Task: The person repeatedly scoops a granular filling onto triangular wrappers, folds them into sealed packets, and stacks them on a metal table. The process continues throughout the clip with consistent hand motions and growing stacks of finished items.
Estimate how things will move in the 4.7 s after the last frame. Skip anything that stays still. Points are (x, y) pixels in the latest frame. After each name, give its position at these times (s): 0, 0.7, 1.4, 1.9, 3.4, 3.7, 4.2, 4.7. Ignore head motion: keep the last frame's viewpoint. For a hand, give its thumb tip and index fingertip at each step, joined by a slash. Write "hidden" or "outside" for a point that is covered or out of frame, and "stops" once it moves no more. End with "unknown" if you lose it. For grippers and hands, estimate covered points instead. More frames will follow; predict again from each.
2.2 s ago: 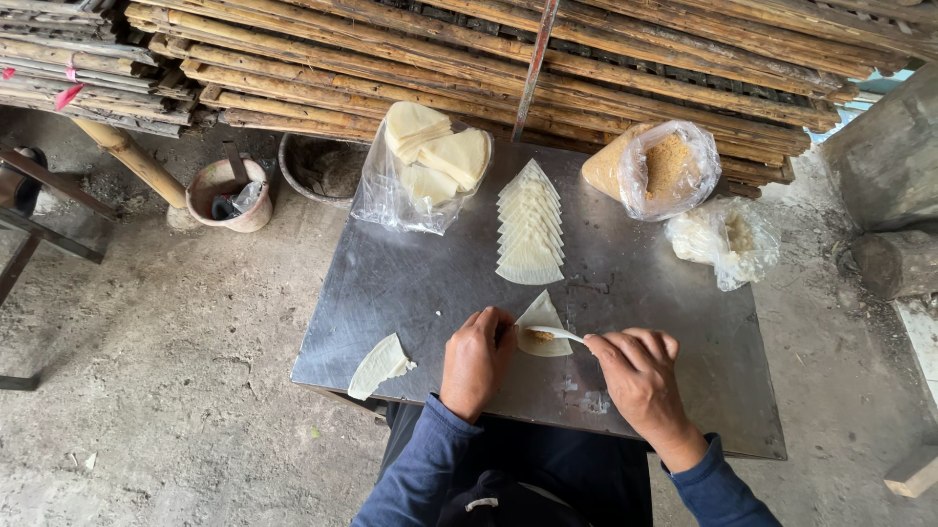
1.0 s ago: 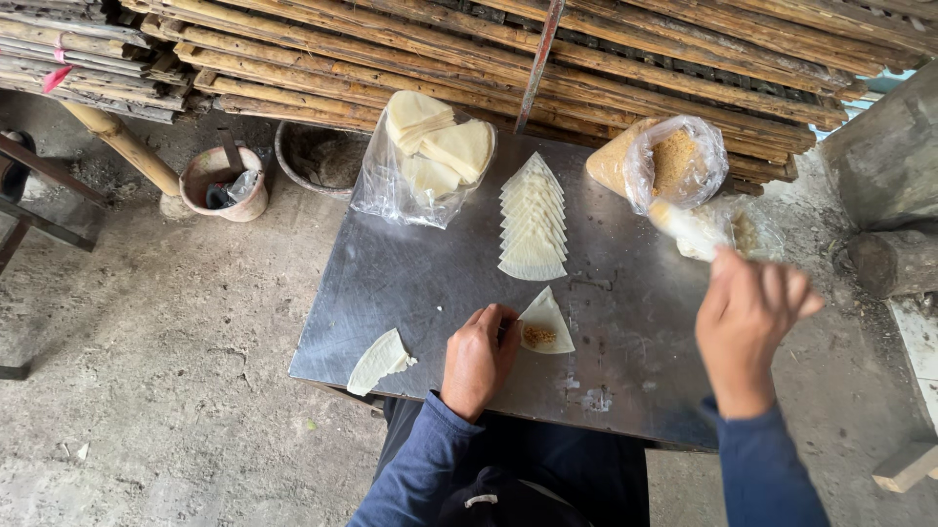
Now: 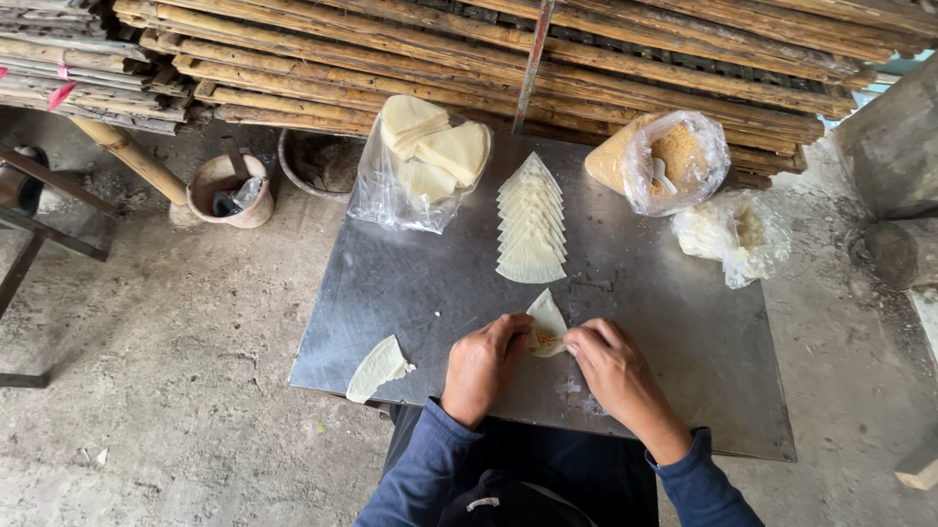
triangular pastry wrapper: (547, 326) (541, 316) (542, 316) (542, 313) (541, 308) (541, 307) (542, 304) (546, 301)
left hand: (526, 335)/(524, 321) (533, 337)/(533, 322) (530, 342)/(535, 325) (536, 337)/(537, 319) (535, 321)/(529, 307) (535, 312)/(529, 306) (536, 307)/(531, 302) (539, 304)/(531, 300)
right hand: (571, 347)/(569, 337) (550, 344)/(548, 328) (554, 345)/(548, 332) (554, 339)/(547, 325) (542, 328)/(546, 322) (543, 325)/(548, 307) (549, 316)/(554, 300) (555, 310)/(557, 294)

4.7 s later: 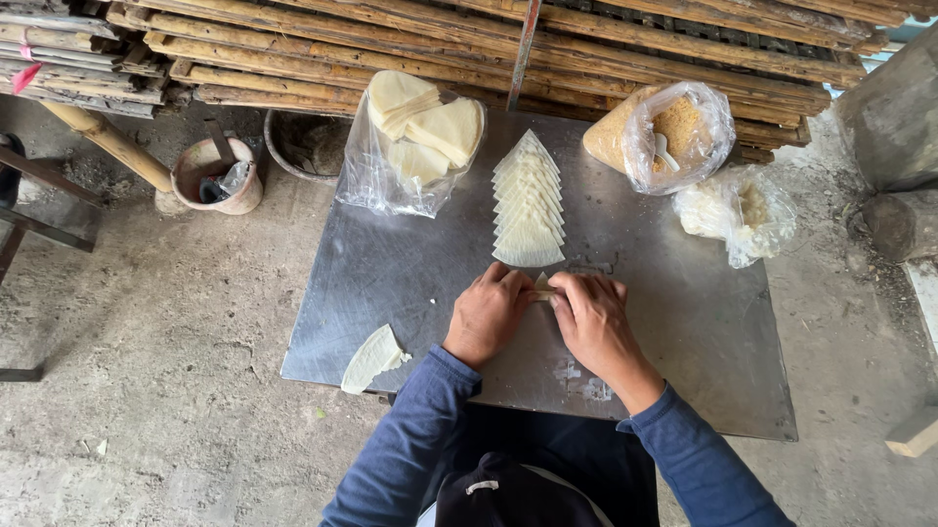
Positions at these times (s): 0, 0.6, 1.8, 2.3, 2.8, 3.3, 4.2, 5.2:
triangular pastry wrapper: (541, 290) (538, 285) (526, 305) (535, 308) (519, 445) hidden hidden hidden
triangular pastry wrapper: (528, 243) (528, 243) (528, 243) (528, 243) (528, 243) (528, 243) (543, 230) (534, 313)
left hand: (533, 293)/(525, 289) (531, 292)/(527, 286) (505, 305)/(507, 282) (502, 299)/(505, 282) (503, 295)/(504, 279) (502, 280)/(488, 262) (505, 257)/(498, 247) (507, 324)/(497, 312)
right hand: (550, 299)/(552, 282) (549, 296)/(549, 285) (524, 329)/(537, 282) (539, 316)/(544, 301) (530, 449)/(534, 443) (535, 489)/(524, 463) (554, 218)/(556, 215) (535, 345)/(535, 321)

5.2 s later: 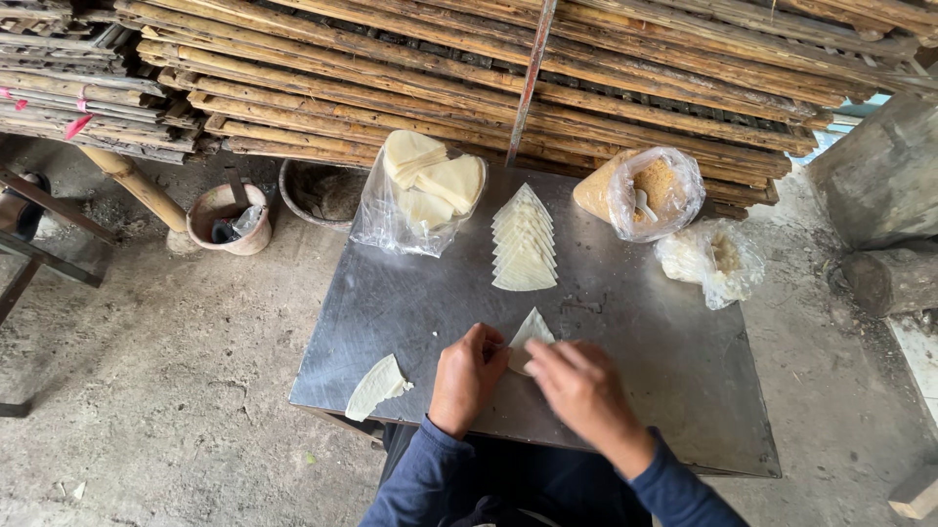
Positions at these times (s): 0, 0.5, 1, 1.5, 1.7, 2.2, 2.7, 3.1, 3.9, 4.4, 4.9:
white plastic spoon: (643, 205) (645, 204) (654, 183) (649, 195) (656, 197) (663, 234) (553, 340) (543, 344) (542, 345) (674, 233) (636, 199)
right hand: (532, 366)/(532, 345) (645, 217)/(659, 210) (665, 189)/(667, 188) (670, 195)/(669, 195) (681, 197)/(675, 197) (693, 252)/(688, 246) (590, 340)/(580, 335) (584, 356)/(575, 340) (581, 363)/(575, 346) (713, 256)/(712, 245) (611, 298)/(610, 281)

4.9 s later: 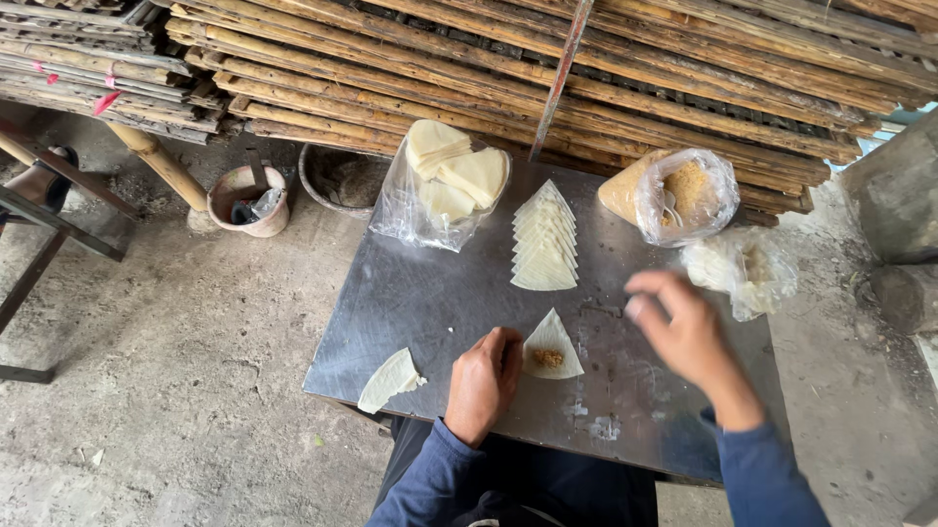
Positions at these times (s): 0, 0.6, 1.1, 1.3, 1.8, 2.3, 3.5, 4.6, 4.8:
triangular pastry wrapper: (551, 350) (549, 349) (546, 338) (547, 337) (545, 334) (548, 333) (549, 326) stops
left hand: (517, 346)/(514, 339) (521, 352)/(522, 342) (536, 354)/(531, 341) (536, 354)/(534, 339) (538, 364)/(543, 348) (540, 371)/(545, 348) (541, 354)/(542, 343) (537, 337)/(532, 329) (540, 339)/(531, 331)
right hand: (634, 305)/(634, 288) (582, 372)/(581, 365) (570, 364)/(558, 350) (560, 366)/(556, 350) (556, 382)/(556, 358) (556, 381)/(553, 357) (553, 354)/(555, 345) (551, 343)/(555, 335) (552, 341)/(552, 332)

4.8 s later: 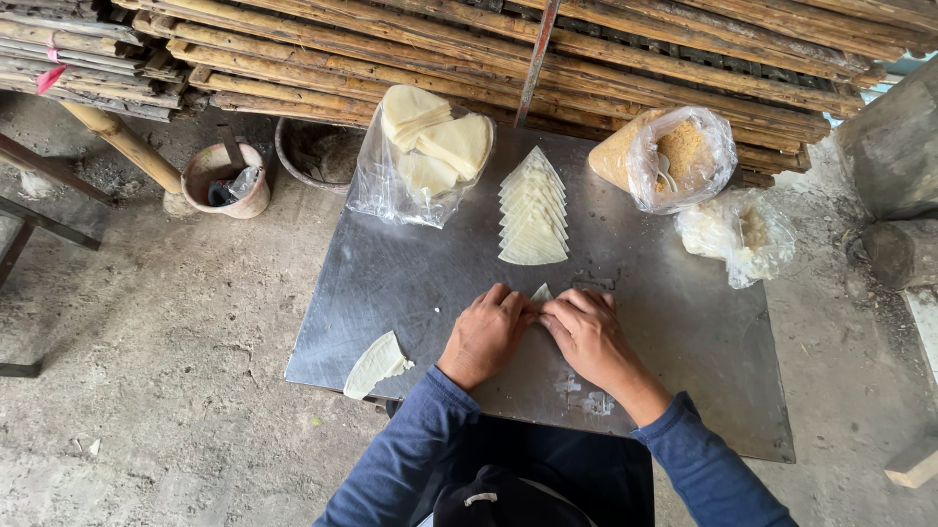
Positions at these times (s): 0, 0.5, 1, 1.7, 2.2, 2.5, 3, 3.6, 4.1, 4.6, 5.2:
triangular pastry wrapper: (539, 302) (539, 300) (537, 301) (536, 279) (542, 272) (554, 381) hidden hidden hidden hidden hidden
triangular pastry wrapper: (532, 243) (532, 243) (532, 243) (532, 243) (532, 243) (532, 243) (532, 243) (532, 243) (536, 229) (610, 235) (544, 309)
left hand: (531, 317)/(523, 309) (527, 307)/(523, 303) (527, 306)/(522, 301) (518, 293)/(510, 290) (517, 292)/(510, 290) (515, 290)/(509, 289) (517, 293)/(515, 288) (510, 257)/(500, 252) (523, 254)/(517, 254) (520, 262)/(517, 258) (518, 315)/(509, 309)
right hand: (544, 319)/(544, 310) (545, 317)/(545, 305) (549, 313)/(547, 300) (539, 301)/(542, 250) (545, 278)/(550, 266) (573, 393)/(564, 382) (544, 387)/(545, 377) (562, 422)/(549, 399) (540, 246)/(540, 238) (614, 238)/(615, 233) (540, 336)/(544, 314)

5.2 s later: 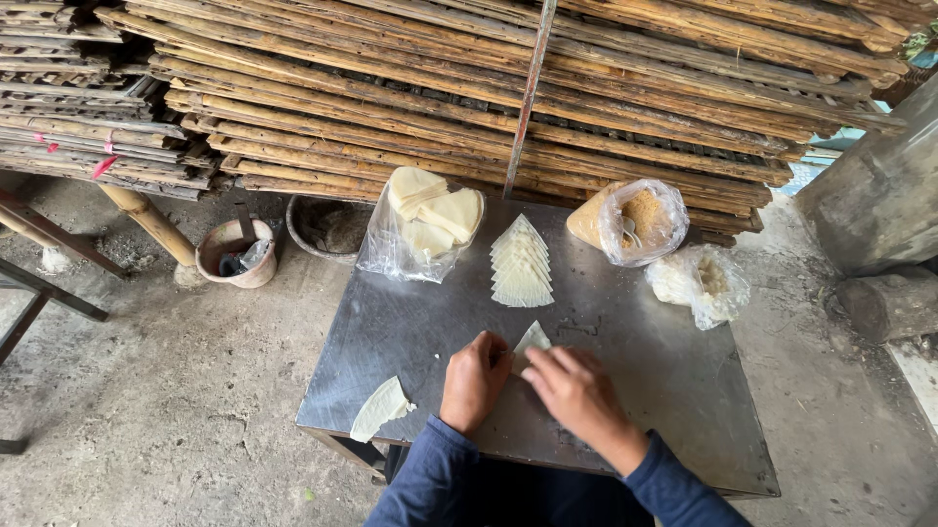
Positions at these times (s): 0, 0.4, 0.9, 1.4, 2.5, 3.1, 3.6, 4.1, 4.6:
white plastic spoon: (632, 234) (632, 234) (650, 209) (635, 224) (566, 344) (549, 354) (548, 352) (590, 315) (628, 229)
right hand: (529, 370)/(532, 350) (645, 235)/(651, 232) (666, 225)/(670, 210) (651, 233)/(650, 232) (604, 357)/(597, 351) (585, 377)/(573, 359) (589, 370)/(578, 355) (629, 332)/(623, 322) (655, 241)/(661, 229)

